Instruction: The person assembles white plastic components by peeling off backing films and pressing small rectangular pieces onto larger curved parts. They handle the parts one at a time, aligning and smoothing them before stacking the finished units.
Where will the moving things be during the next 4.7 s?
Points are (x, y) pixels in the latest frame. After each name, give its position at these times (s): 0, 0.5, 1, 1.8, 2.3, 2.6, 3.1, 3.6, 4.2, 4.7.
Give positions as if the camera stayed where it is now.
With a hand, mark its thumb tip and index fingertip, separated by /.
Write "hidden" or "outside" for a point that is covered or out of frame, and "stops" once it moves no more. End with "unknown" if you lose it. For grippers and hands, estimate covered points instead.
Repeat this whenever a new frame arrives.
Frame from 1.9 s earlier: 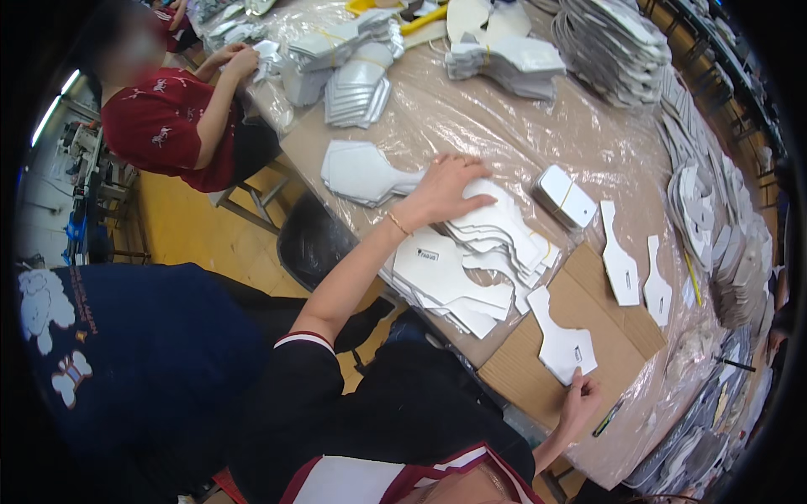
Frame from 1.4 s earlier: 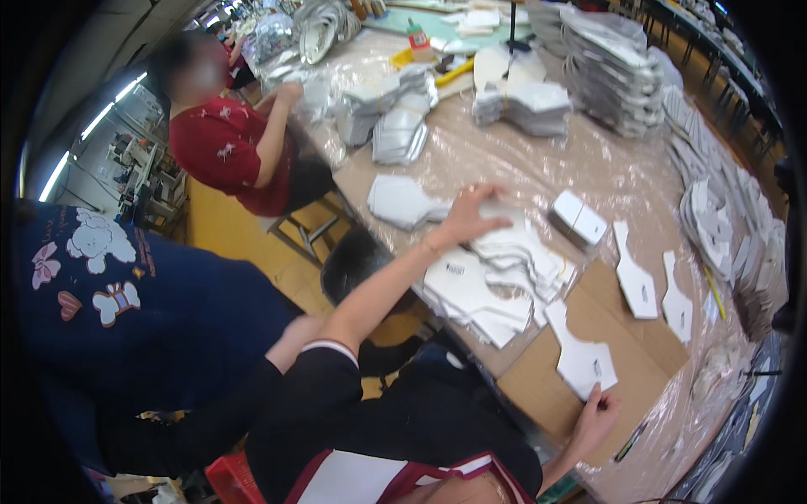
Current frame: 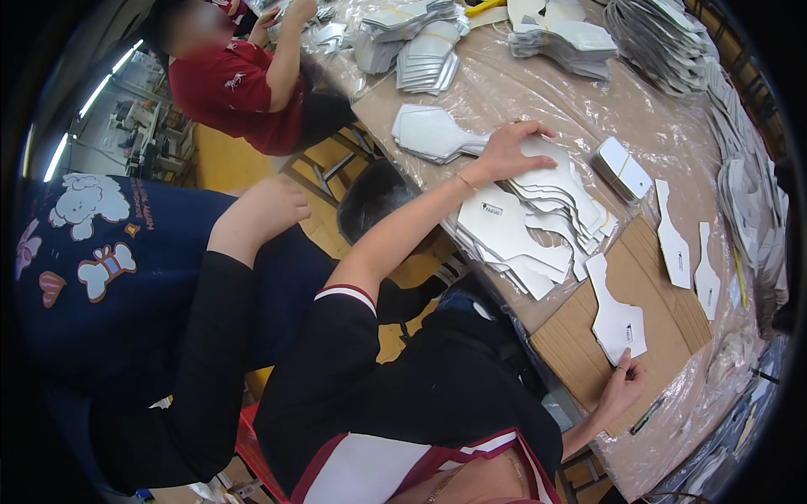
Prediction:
thick stack of white curved pieces: (559, 193) (559, 193) (559, 193) (558, 173) (564, 153) (568, 160) (568, 160) (568, 160) (562, 167) (549, 160)
white curved piece with translucent backing: hidden hidden hidden hidden hidden hidden (527, 191) (527, 191) (499, 229) (488, 229)
white curved piece with logo: hidden hidden hidden hidden hidden hidden hidden hidden (529, 167) (516, 184)
left hand: (552, 167)/(550, 140) (552, 161)/(549, 128) (523, 167)/(518, 115) (521, 201)/(529, 145) (520, 206)/(525, 156) (512, 181)/(522, 137) (436, 200)/(434, 189) (484, 242)/(476, 231) (454, 229)/(469, 215) (457, 223)/(454, 239)
right hand: (630, 351)/(621, 367) (631, 347)/(622, 365) (628, 350)/(620, 366) (623, 368)/(614, 385) (625, 368)/(616, 388) (626, 367)/(617, 385) (628, 360)/(619, 374) (625, 356)/(620, 371) (548, 225)/(584, 183) (553, 238)/(562, 197)

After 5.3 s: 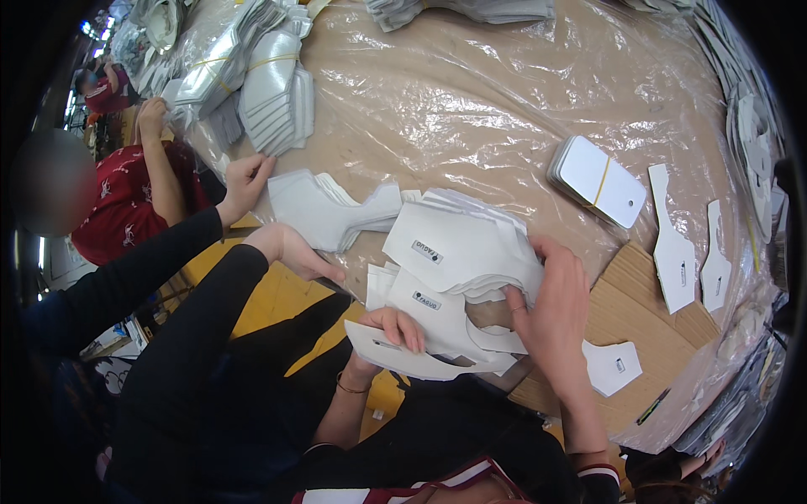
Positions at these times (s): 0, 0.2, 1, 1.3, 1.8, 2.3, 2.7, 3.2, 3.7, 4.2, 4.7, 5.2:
thick stack of white curved pieces: (473, 247) (466, 253) hidden (47, 130) (58, 123) (332, 131) (333, 94) (368, 464) stops
white curved piece with translucent backing: (414, 357) (413, 355) (430, 332) (432, 328) (430, 327) (427, 328) (429, 339) (446, 331) (430, 288) stops
white curved piece with logo: (449, 248) (449, 242) (445, 60) (446, 65) (443, 66) (436, 115) (426, 113) (440, 88) (390, 80) (414, 109) (413, 122) (411, 129)
left hand: (386, 341)/(392, 344) (397, 340)/(394, 341) (413, 325)/(408, 326) (416, 322)/(410, 325) (415, 324)/(410, 326) (416, 325)/(410, 328) (413, 329)/(407, 333) (429, 328)/(428, 318) (354, 197)/(258, 152) (360, 138)/(307, 72) (350, 141)/(310, 97) (358, 136)/(308, 97)
right hand: (515, 291)/(532, 240) (514, 294)/(529, 250) (531, 112)/(536, 8) (523, 104)/outside (516, 100)/(540, 4) (490, 130)/(497, 49) (471, 144)/(483, 96) (476, 132)/(489, 108) (455, 174)/(478, 115) (453, 211)/(473, 144) (444, 216)/(455, 142) (450, 214)/(462, 144)

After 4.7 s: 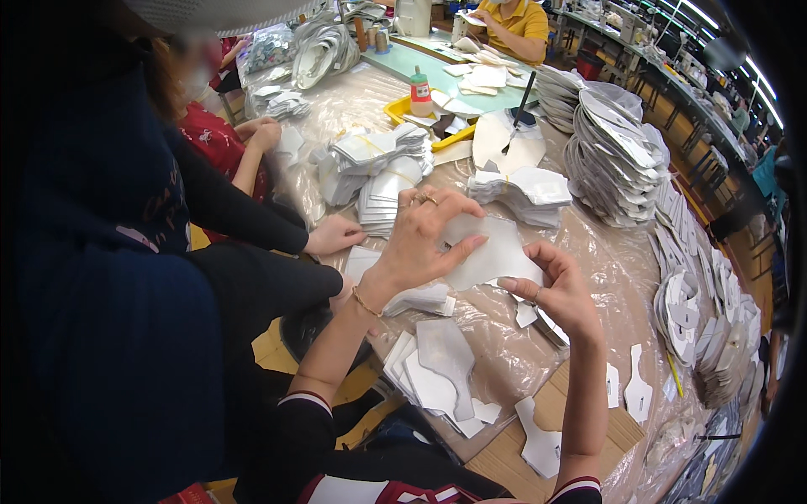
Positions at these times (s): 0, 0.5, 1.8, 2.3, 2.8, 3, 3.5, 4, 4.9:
white curved piece with translucent backing: (446, 353) (446, 353) (446, 353) (446, 353) (446, 353) (446, 353) (446, 353) (449, 358) (467, 370)
white curved piece with logo: (489, 252) (485, 255) (474, 259) (475, 262) (496, 238) (478, 236) (488, 248) stops
left hand: (479, 243)/(475, 218) (479, 243)/(473, 217) (468, 246)/(462, 223) (468, 251)/(461, 230) (474, 274)/(477, 238) (445, 394)/(470, 341) (282, 489)/outside outside (384, 376)/(377, 360)
right hand: (503, 284)/(511, 262) (503, 286)/(513, 264) (492, 291)/(502, 267) (491, 293)/(502, 270) (520, 274)/(525, 252) (520, 271)/(525, 250) (453, 375)/(462, 350) (459, 383)/(450, 356) (484, 385)/(479, 363)

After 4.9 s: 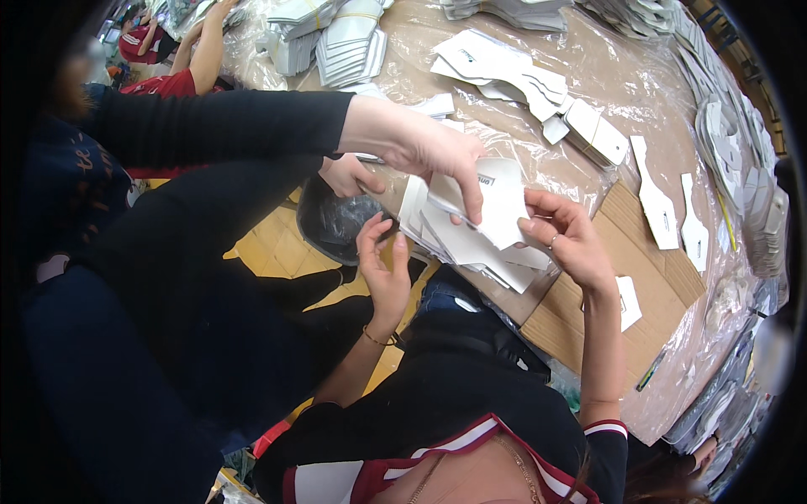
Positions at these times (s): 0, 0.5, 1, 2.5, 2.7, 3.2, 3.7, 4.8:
thick stack of white curved pieces: (504, 76) (504, 76) (504, 76) (504, 76) (504, 76) (499, 71) (484, 74) (480, 80)
white curved piece with translucent backing: (494, 204) (488, 216) (490, 217) (470, 195) (503, 191) stops
white curved piece with logo: (487, 59) (487, 59) (487, 59) (487, 59) (487, 59) (483, 60) (472, 73) hidden
left hand: (404, 239)/(391, 222) (389, 245)/(369, 228) (570, 443)/(595, 439) (676, 488)/(693, 493) (640, 423)/(661, 422) (518, 192)/(524, 166) (522, 209)/(529, 181) (474, 95)/(445, 52)
right hand: (523, 224)/(511, 197) (502, 238)/(492, 210) (478, 241)/(480, 213) (491, 252)/(495, 228) (516, 242)/(516, 214) (519, 119)/(543, 68) (515, 115)/(526, 78) (522, 111)/(511, 86)

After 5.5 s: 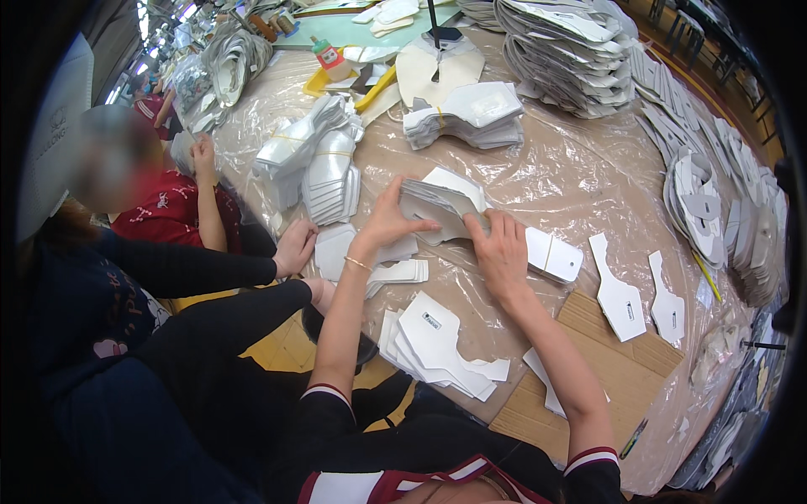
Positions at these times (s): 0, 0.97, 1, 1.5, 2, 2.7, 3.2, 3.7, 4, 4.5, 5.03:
white curved piece with logo: (551, 393) (551, 393) (551, 393) (551, 393) (551, 393) (551, 393) (551, 393) (551, 393) (551, 393) (551, 393) (572, 390)
thick stack of white curved pieces: (441, 210) (447, 214) (448, 213) (440, 238) (440, 231) (453, 210) stops
white curved piece with translucent backing: (436, 334) (436, 334) (436, 334) (436, 334) (436, 334) (436, 334) (419, 344) (420, 333) (424, 327) (429, 338) (429, 338)
loose pile of white curved pieces: (424, 353) (424, 353) (424, 353) (424, 353) (424, 353) (424, 353) (406, 372) (405, 359) (411, 353) (422, 348) (422, 348)
left hand: (437, 227)/(415, 180) (432, 231)/(429, 193) (433, 229)/(428, 192) (419, 250)/(418, 230) (423, 242)/(421, 215) (450, 392)/(461, 324) (397, 323)/(382, 300) (377, 309)/(383, 295) (389, 315)/(389, 292) (396, 323)/(383, 293) (544, 403)/(581, 369)
right hand: (483, 237)/(468, 214) (486, 242)/(482, 209) (487, 240)/(484, 207) (486, 240)/(478, 225) (486, 242)/(480, 221) (483, 237)/(490, 185) (443, 375)/(439, 330) (453, 357)/(448, 336) (453, 356)/(452, 335) (508, 390)/(533, 366) (585, 402)/(608, 390)

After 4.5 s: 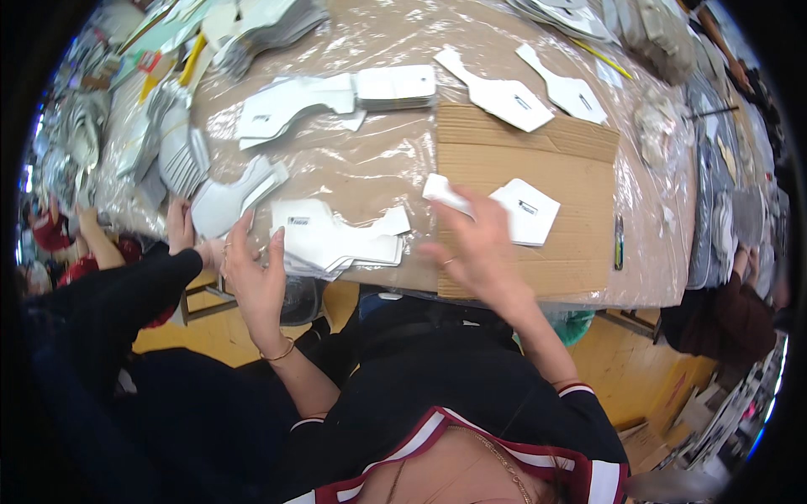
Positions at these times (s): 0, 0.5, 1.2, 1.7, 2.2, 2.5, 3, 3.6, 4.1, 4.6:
white curved piece with logo: (521, 212) (508, 216) (500, 217) (503, 216) (501, 219) stops
left hand: (281, 237)/(256, 217) (488, 244)/(505, 187) (489, 226)/(492, 174) (505, 243)/(514, 195) unknown
right hand: (434, 245)/(443, 203) (536, 224)/(556, 204) (539, 208)/(541, 195) (538, 207)/(546, 193) (534, 220)/(535, 201) (530, 215)/(542, 193) (525, 222)/(547, 196) (520, 204)/(527, 184) (519, 200)/(526, 182) (512, 191)/(525, 186)

